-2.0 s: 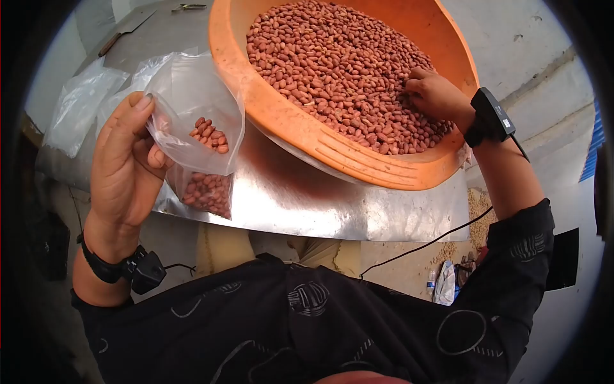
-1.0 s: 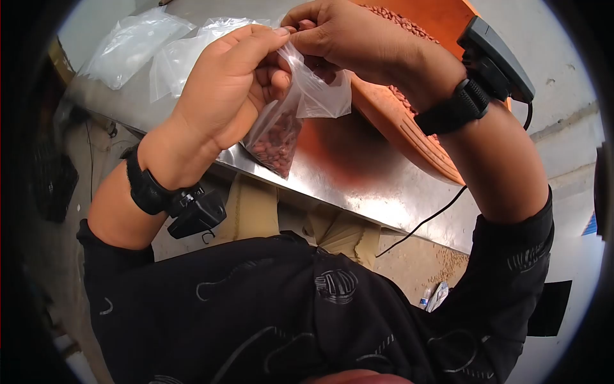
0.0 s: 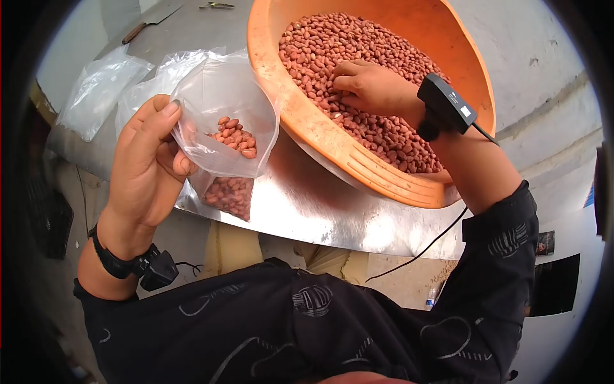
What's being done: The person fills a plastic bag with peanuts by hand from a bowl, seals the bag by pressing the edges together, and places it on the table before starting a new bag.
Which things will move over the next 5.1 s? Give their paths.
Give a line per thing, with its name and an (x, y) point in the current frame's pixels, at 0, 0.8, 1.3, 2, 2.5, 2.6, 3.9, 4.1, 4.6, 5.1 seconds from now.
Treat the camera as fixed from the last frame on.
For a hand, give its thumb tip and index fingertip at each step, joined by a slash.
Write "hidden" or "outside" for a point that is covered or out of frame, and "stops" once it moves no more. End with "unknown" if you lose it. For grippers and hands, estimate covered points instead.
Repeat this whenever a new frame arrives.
clear zip bag of peanuts: (226, 139) (224, 157) (213, 177) (214, 167) (229, 146) (232, 143) (216, 176) (208, 175) (221, 149) (228, 138)
left hand: (170, 104)/(181, 114) (168, 112)/(181, 122) (178, 97)/(185, 110) (165, 109)/(174, 119) (164, 105)/(176, 116) (168, 101)/(180, 112) (170, 95)/(178, 107) (161, 98)/(171, 110) (159, 111)/(170, 120) (165, 102)/(174, 115)
right hand: (346, 98)/(341, 89) (420, 106)/(425, 106) (208, 41)/(217, 60) (300, 56)/(294, 51) (413, 152)/(404, 142) (422, 147)/(415, 137) (190, 100)/(191, 96) (192, 120)/(193, 114) (375, 118)/(363, 109) (414, 108)/(412, 104)

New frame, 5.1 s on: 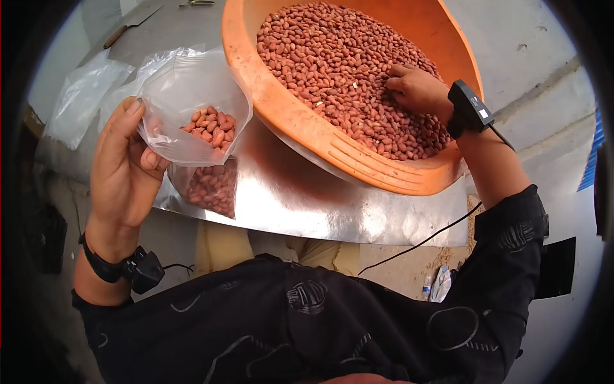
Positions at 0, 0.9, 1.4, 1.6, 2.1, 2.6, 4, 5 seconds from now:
clear zip bag of peanuts: (200, 132) (182, 167) (180, 173) (188, 155) (200, 131) (201, 135) (186, 175) (214, 130)
left hand: (136, 102)/(145, 114) (142, 95)/(155, 99) (135, 100)/(145, 108) (132, 110)/(143, 116) (133, 106)/(144, 117) (136, 102)/(149, 109) (129, 109)/(134, 125) (156, 86)/(160, 94)
right hand: (397, 92)/(395, 89) (176, 53)/(181, 65) (173, 95)/(175, 98) (307, 33)/(308, 34) (393, 123)/(386, 117) (418, 101)/(417, 97) (229, 87)/(236, 82) (411, 107)/(409, 103)

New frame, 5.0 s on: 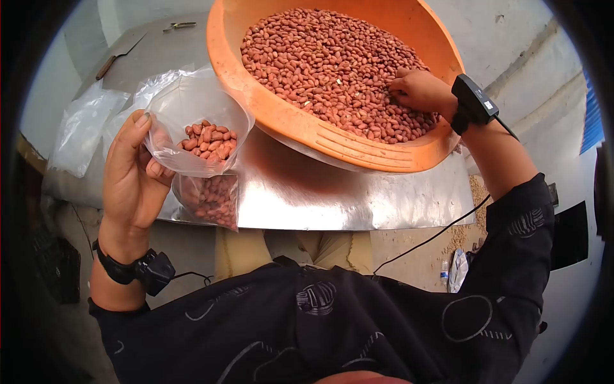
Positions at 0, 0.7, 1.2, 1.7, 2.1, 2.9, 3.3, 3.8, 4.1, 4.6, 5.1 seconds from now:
clear zip bag of peanuts: (201, 149) (185, 184) (176, 204) (154, 157) (258, 160) (313, 186) (310, 181) (309, 183) (324, 184) (339, 185) (334, 185)
left hand: (143, 117)/(148, 124) (139, 119)/(145, 128) (122, 135)/(130, 146) (115, 94)/(124, 105) (218, 112)/(224, 124) (279, 172)/(289, 164) (276, 179)/(290, 146) (265, 171)/(268, 162) (280, 180)/(287, 173) (294, 180)/(303, 171) (297, 174)/(301, 171)
right hand: (401, 97)/(399, 93) (163, 112)/(176, 107) (177, 123)/(184, 107) (198, 125)/(199, 113) (317, 143)/(311, 127) (352, 208)/(346, 199) (354, 196)/(349, 187) (368, 184)/(362, 174) (374, 190)/(371, 177) (380, 185)/(377, 179) (377, 185)/(377, 179)

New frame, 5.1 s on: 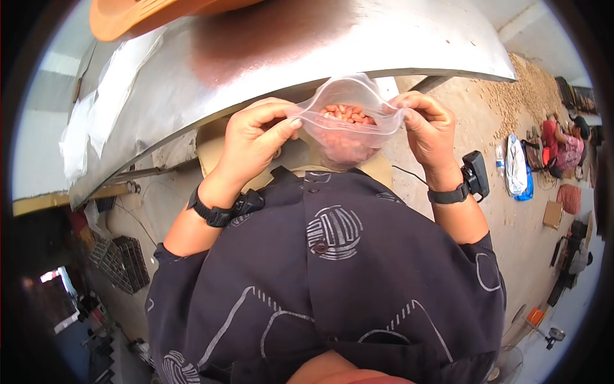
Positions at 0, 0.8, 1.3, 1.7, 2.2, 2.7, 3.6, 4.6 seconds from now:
clear zip bag of peanuts: (347, 122) (346, 110) (354, 110) (351, 111) (351, 113) (369, 141) (374, 128) (375, 136)
left hand: (298, 120)/(303, 114) (281, 109)/(292, 103) (290, 114)/(300, 106) (285, 108)/(292, 100) (306, 99)/(301, 68) (400, 97)/(391, 85) (377, 94)/(372, 87) (398, 93)/(394, 86)
right hand: (402, 113)/(399, 105) (420, 94)/(413, 75) (416, 87)/(403, 79) (415, 87)/(404, 82) (411, 89)/(406, 86) (411, 91)/(409, 89) stops

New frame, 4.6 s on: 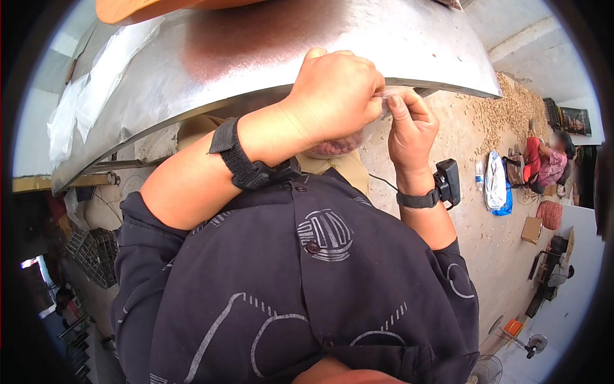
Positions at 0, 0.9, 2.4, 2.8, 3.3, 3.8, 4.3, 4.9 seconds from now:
clear zip bag of peanuts: (347, 140) (347, 134) (345, 148) (346, 150) (358, 132) (334, 127) (324, 125) (323, 123)
left hand: (373, 99)/(369, 92) (359, 99)/(358, 91) (371, 115)/(368, 106) (370, 113)/(367, 105) (350, 112)/(350, 106) (289, 105)/(295, 98) (281, 106)/(285, 100) (279, 106)/(281, 102)
right hand: (389, 97)/(387, 95) (377, 104)/(378, 101) (385, 117)/(385, 112) (385, 116)/(387, 112) (391, 114)/(392, 109) (399, 107)/(396, 104) (401, 106)/(398, 101) (403, 104)/(399, 98)

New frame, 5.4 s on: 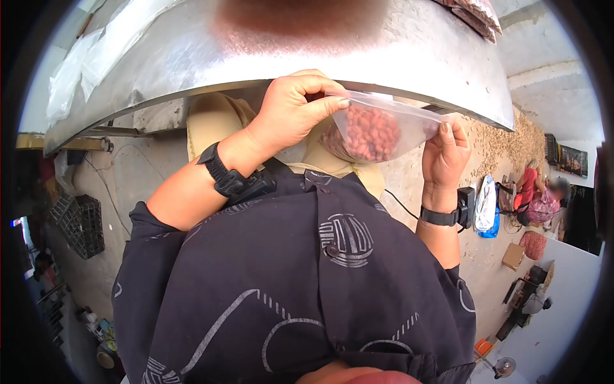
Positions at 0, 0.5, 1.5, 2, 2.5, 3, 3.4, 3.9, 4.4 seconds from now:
clear zip bag of peanuts: (372, 127) (371, 128) (372, 131) (371, 130) (358, 137) (356, 140) (368, 137) (373, 134) (374, 133)
left hand: (343, 104)/(345, 100) (343, 105)/(345, 101) (356, 111)/(357, 106) (351, 110)/(351, 108) (351, 118)/(353, 112) (350, 121)/(351, 116) (350, 117)/(350, 114) (349, 114)/(349, 111) (362, 119)/(363, 110)
right hand: (445, 126)/(443, 121) (444, 126)/(442, 119) (441, 126)/(439, 119) (441, 126)/(439, 118) (378, 120)/(380, 109) (382, 123)/(384, 119) (420, 128)/(422, 127) (450, 131)/(451, 129) (429, 126)/(427, 118)

